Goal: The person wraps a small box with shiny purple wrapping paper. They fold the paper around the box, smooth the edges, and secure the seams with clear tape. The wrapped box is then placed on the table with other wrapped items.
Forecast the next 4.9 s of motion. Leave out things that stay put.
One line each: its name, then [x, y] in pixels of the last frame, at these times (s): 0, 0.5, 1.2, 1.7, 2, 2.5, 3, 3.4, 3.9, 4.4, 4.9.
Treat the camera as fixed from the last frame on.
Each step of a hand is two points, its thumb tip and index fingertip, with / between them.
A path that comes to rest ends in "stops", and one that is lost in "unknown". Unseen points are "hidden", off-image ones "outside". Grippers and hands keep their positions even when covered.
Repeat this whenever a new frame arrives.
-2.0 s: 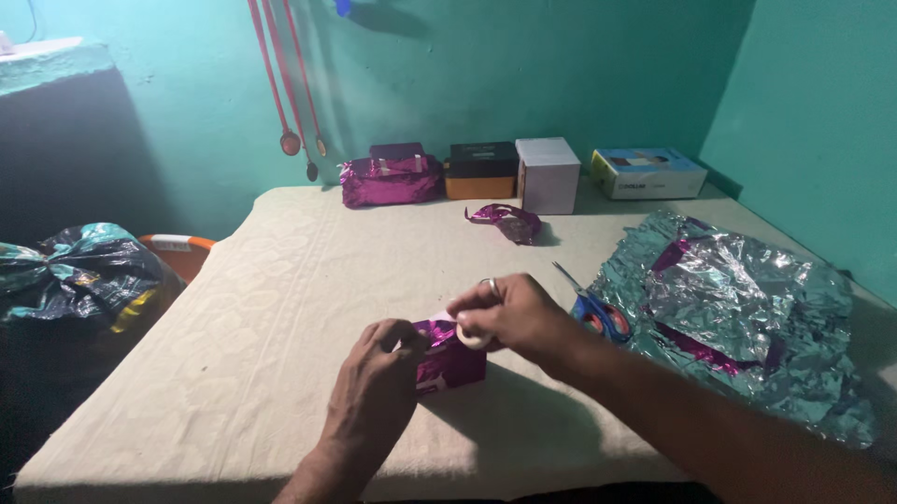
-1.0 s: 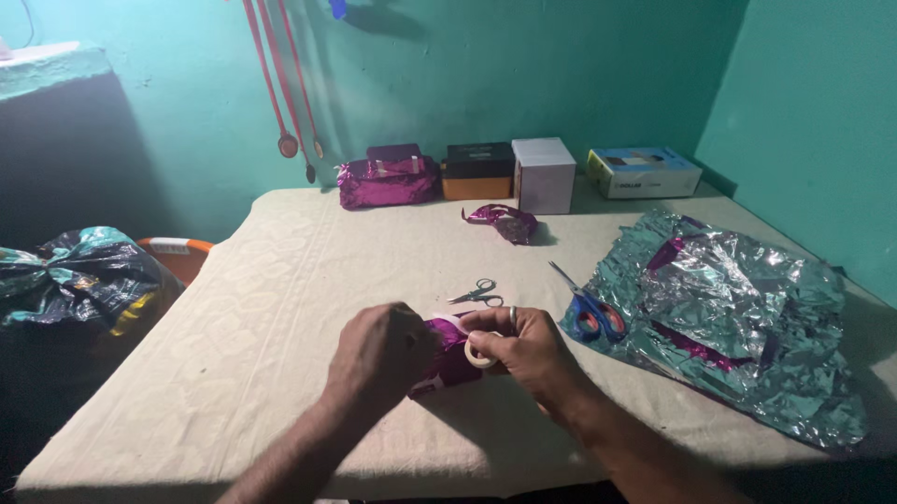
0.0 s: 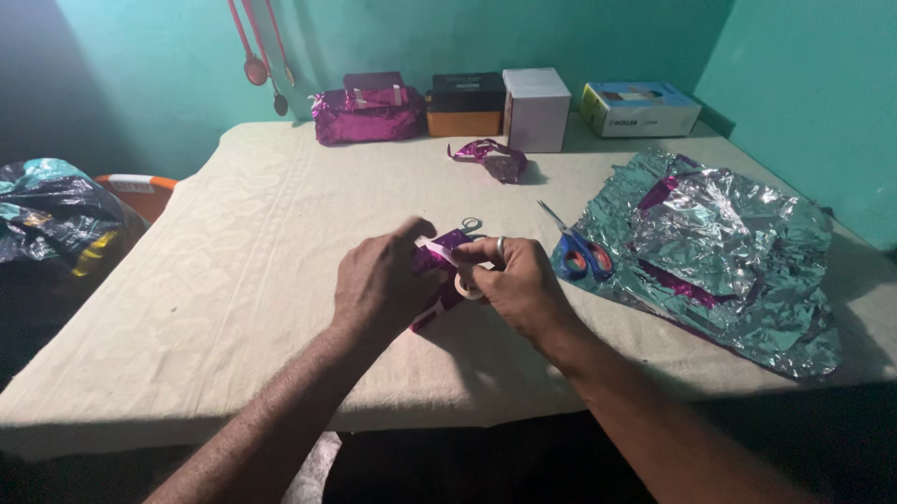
small box wrapped in shiny purple paper: [440, 277] [447, 264] [452, 254] [450, 258] [449, 267] [436, 274] [432, 271] [422, 269] [411, 284] [428, 270] [442, 267]
small roll of tape: [469, 284] hidden hidden hidden [485, 298] [482, 294] [453, 290] [436, 278] [443, 269] hidden hidden
left hand: [443, 271]/[431, 235] [441, 263]/[431, 263] [438, 264]/[435, 266] [443, 256]/[435, 265] [450, 264]/[434, 262] [432, 269]/[402, 220] [424, 281]/[418, 253] [422, 283]/[407, 240] [424, 288]/[421, 251] [421, 293]/[426, 265] [422, 287]/[426, 280]
right hand: [466, 265]/[449, 257] [456, 278]/[451, 261] [451, 272]/[446, 290] [458, 283]/[454, 287] [484, 276]/[477, 277] [484, 279]/[476, 269] [455, 282]/[451, 262] [432, 265]/[430, 245] [430, 271]/[429, 258] [439, 286]/[431, 268] [435, 296]/[433, 295]

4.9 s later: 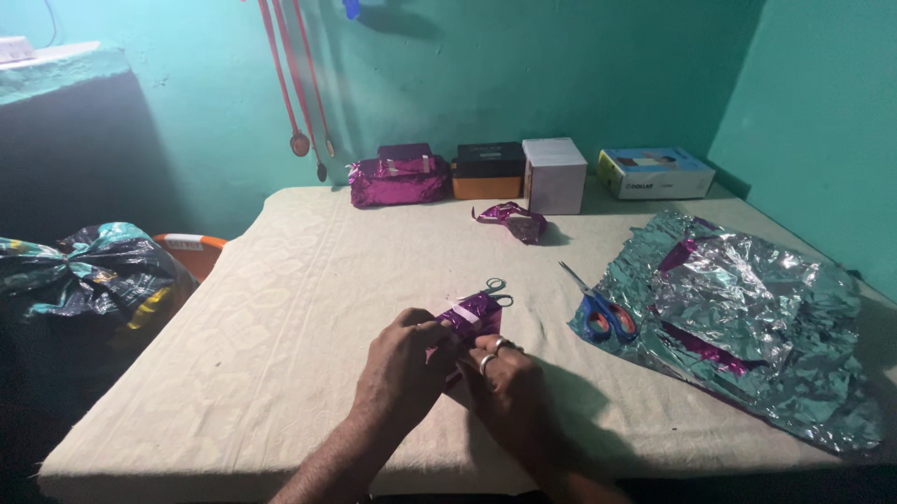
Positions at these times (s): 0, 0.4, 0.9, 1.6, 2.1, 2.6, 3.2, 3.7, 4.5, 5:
small box wrapped in shiny purple paper: [467, 328] [466, 323] [466, 328] [451, 333] [474, 287] [493, 250] [498, 238] [497, 251] [503, 274] [498, 279]
small roll of tape: hidden hidden [497, 353] [519, 361] stops
left hand: [447, 346]/[451, 339] [454, 339]/[453, 335] [460, 351]/[444, 330] [425, 338]/[409, 306] [416, 284]/[437, 283] [478, 261]/[475, 238] [476, 259]/[464, 235] [483, 267]/[476, 245] [474, 256]/[485, 257] [474, 264]/[462, 248]
right hand: [460, 356]/[457, 354] [460, 361]/[463, 354] [500, 343]/[507, 330] [501, 319]/[490, 288] [488, 304]/[489, 279] [519, 236]/[508, 236] [539, 231]/[533, 221] [526, 242]/[526, 224] [519, 253]/[516, 239] [541, 236]/[518, 254]

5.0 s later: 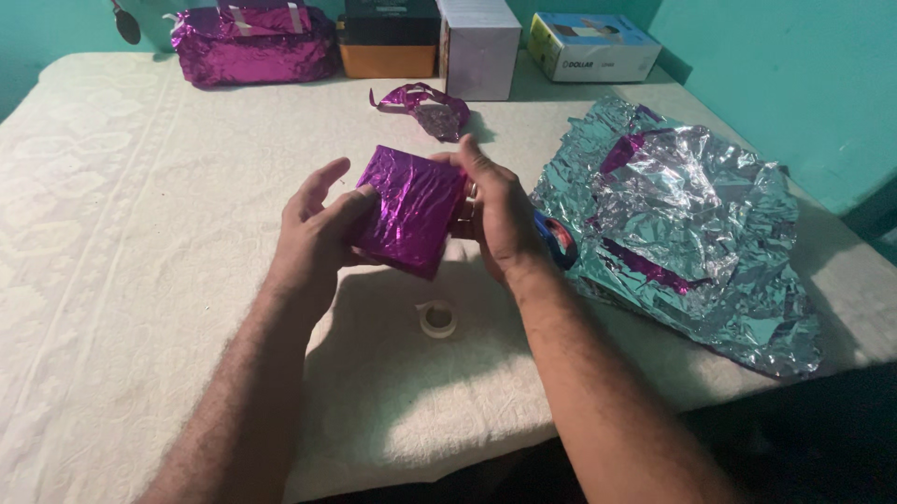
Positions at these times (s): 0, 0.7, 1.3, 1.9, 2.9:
small box wrapped in shiny purple paper: [406, 211] [404, 202] [399, 206] [389, 193] [315, 100]
left hand: [368, 192]/[353, 163] [374, 201]/[353, 174] [343, 183]/[322, 165] [351, 187]/[320, 166] [339, 269]/[345, 268]
right hand: [469, 147]/[436, 173] [440, 177]/[440, 155] [437, 175]/[418, 190] [436, 192]/[431, 185] [343, 110]/[357, 99]

